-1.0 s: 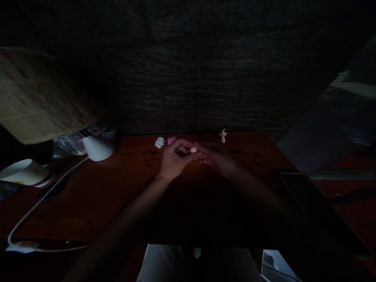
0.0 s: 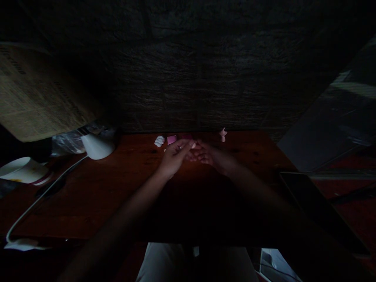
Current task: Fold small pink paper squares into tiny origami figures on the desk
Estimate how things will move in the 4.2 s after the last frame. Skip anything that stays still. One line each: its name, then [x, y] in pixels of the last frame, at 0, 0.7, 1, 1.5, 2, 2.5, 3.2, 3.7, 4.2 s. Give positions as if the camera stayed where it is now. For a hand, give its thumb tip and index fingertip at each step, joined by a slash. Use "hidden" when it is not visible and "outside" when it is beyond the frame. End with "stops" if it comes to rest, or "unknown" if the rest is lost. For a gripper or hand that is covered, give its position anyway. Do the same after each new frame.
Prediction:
small pale pink clay ball: [193, 146] [190, 145] [194, 145] [194, 147] [195, 147] [192, 148] [203, 139] [196, 144] [190, 148]
left hand: [197, 143]/[197, 147] [192, 140]/[192, 145] [195, 147]/[192, 143] [196, 146]/[193, 144] [195, 142]/[194, 144] [194, 140]/[193, 145] [194, 145]/[192, 135] [199, 150]/[198, 143] [201, 147]/[191, 153]
right hand: [195, 137]/[193, 148] [196, 135]/[193, 148] [196, 136]/[195, 148] [189, 153]/[187, 145] [189, 151]/[189, 148] [189, 154]/[187, 149] [202, 131]/[198, 142] [198, 132]/[193, 150] [200, 130]/[197, 150]

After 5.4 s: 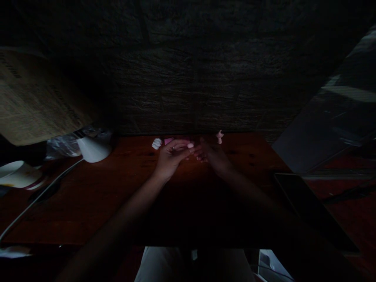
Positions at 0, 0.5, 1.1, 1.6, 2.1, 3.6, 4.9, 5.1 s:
small pale pink clay ball: [190, 146] [182, 146] [178, 148] [182, 148] [185, 150] [192, 149] [186, 149] [185, 148]
left hand: [195, 148]/[190, 144] [183, 136]/[181, 150] [180, 129]/[180, 150] [184, 136]/[186, 148] [183, 134]/[191, 150] [193, 146]/[194, 148] [190, 140]/[189, 153] [188, 138]/[187, 155]
right hand: [197, 133]/[193, 151] [196, 134]/[193, 151] [195, 134]/[193, 152] [190, 142]/[190, 145] [186, 150]/[181, 141] [191, 147]/[189, 143] [195, 138]/[194, 147] [193, 139]/[192, 148]

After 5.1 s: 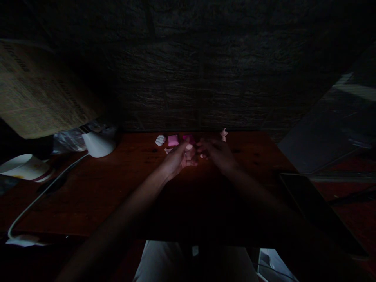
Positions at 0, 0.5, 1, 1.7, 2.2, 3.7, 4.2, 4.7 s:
small pale pink clay ball: [189, 146] [194, 150] [192, 148] [191, 149] [191, 149] [195, 148] [199, 150] [197, 157]
large flat pale pink clay piece: [168, 150] [168, 150] [168, 150] [168, 150] [168, 150] [168, 150] [176, 156] [180, 154]
left hand: [193, 136]/[191, 153] [198, 144]/[197, 152] [202, 151]/[197, 148] [201, 146]/[193, 149] [195, 139]/[195, 152] [201, 153]/[200, 142] [178, 151]/[175, 150] unknown
right hand: [198, 137]/[196, 147] [199, 137]/[195, 145] [196, 138]/[196, 148] [197, 140]/[197, 148] [196, 138]/[196, 149] [194, 146]/[194, 148] [197, 152]/[194, 151] [197, 158]/[192, 155]

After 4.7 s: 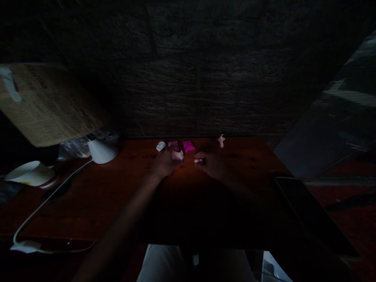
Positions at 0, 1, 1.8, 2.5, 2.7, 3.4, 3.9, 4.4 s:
large flat pale pink clay piece: [180, 158] [189, 152] [190, 153] [192, 152] [191, 150] [189, 148] [177, 147] [183, 147]
right hand: [196, 162]/[192, 160] [193, 153]/[192, 151] [194, 152]/[193, 151] [195, 151]/[195, 152] [195, 149]/[196, 151] [192, 152]/[192, 148] [198, 145]/[197, 144] [196, 143]/[196, 143]

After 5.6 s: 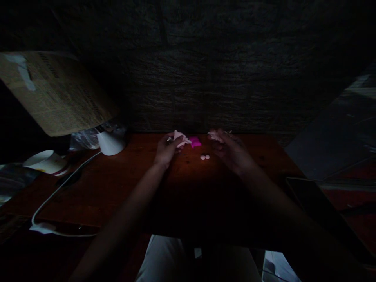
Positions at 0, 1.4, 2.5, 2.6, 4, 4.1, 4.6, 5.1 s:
small pale pink clay lump: [214, 136] [206, 146] [205, 147] [205, 147] [200, 146] stops
left hand: [183, 137]/[179, 135] [208, 155]/[208, 141] [203, 148]/[206, 140] [203, 149]/[206, 140] [198, 142]/[202, 138] stops
right hand: [216, 130]/[212, 132] [204, 141]/[200, 149] [203, 143]/[202, 143] [203, 143]/[202, 143] [201, 147]/[199, 143] [200, 147]/[199, 143] [197, 148]/[196, 144] [199, 147]/[196, 145]

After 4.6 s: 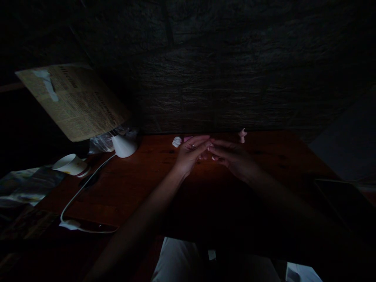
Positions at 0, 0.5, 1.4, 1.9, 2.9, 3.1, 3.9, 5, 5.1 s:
left hand: [210, 144]/[210, 138] [209, 142]/[211, 138] [212, 144]/[213, 140] [213, 146]/[214, 141] [210, 143]/[210, 140] [211, 144]/[210, 142] [210, 144]/[210, 142] [210, 141]/[212, 148] [213, 144]/[214, 146]

